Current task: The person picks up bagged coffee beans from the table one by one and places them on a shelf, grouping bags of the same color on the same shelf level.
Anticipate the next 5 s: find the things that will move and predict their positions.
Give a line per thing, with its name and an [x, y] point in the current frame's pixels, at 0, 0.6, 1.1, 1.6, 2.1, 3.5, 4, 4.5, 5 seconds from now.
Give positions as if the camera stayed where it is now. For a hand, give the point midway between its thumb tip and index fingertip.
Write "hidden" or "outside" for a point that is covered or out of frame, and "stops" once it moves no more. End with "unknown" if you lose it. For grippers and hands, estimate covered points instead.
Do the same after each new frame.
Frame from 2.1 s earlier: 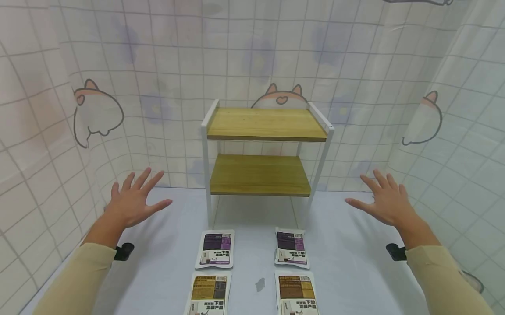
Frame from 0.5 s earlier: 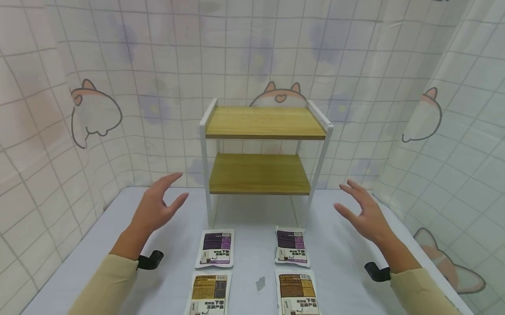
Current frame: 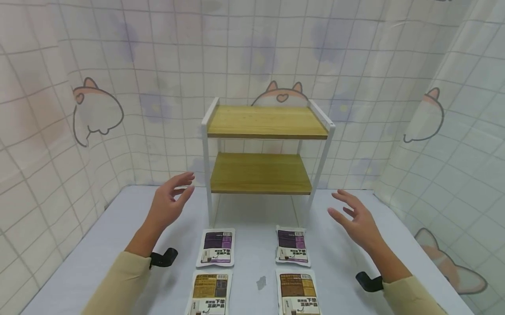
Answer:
left hand: [196, 180] [202, 171] [207, 168] [209, 167] stops
right hand: [326, 200] [314, 210] [307, 219] [300, 226] [296, 233] [291, 240] stops

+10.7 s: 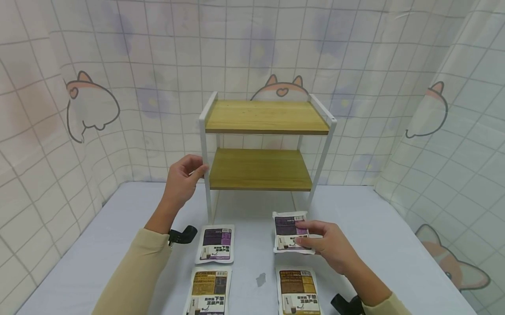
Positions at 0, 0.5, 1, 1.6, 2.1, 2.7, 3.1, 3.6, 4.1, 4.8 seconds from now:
purple and white coffee bean bag: [292, 232] [291, 229] [293, 226] [294, 222] [297, 215] [298, 206] [302, 195] [304, 186] [305, 173] [306, 153]
right hand: [293, 230] [294, 227] [295, 225] [298, 221] [299, 215] [301, 205] [304, 195] [306, 185] [307, 173] [309, 153]

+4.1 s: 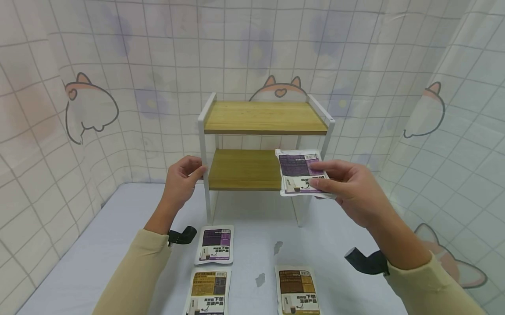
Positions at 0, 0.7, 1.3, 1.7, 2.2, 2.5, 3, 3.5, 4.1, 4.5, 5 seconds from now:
purple and white coffee bean bag: [303, 173] [304, 153] [306, 142] [306, 139] [302, 133] [300, 131] [299, 128] [299, 128] [298, 127] stops
right hand: [305, 173] [307, 153] [308, 142] [307, 140] [305, 134] [303, 132] stops

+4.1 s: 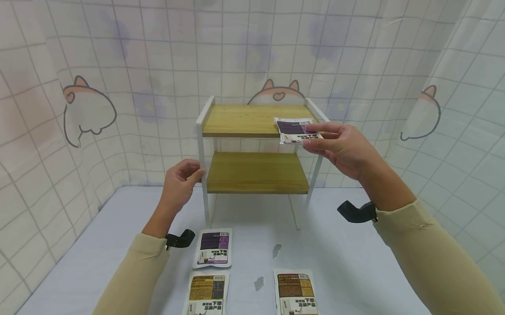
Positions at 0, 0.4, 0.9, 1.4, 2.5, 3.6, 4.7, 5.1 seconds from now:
purple and white coffee bean bag: [297, 130] [297, 129] [296, 127] [295, 126] [295, 122] [293, 119] stops

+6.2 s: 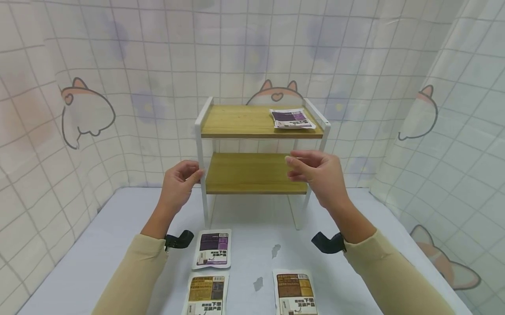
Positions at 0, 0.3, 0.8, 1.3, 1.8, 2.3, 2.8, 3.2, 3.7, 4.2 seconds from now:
right hand: [286, 156] [280, 165] [270, 181] [263, 197] [254, 211] [247, 216] [240, 222] [232, 226] [228, 230] [223, 235]

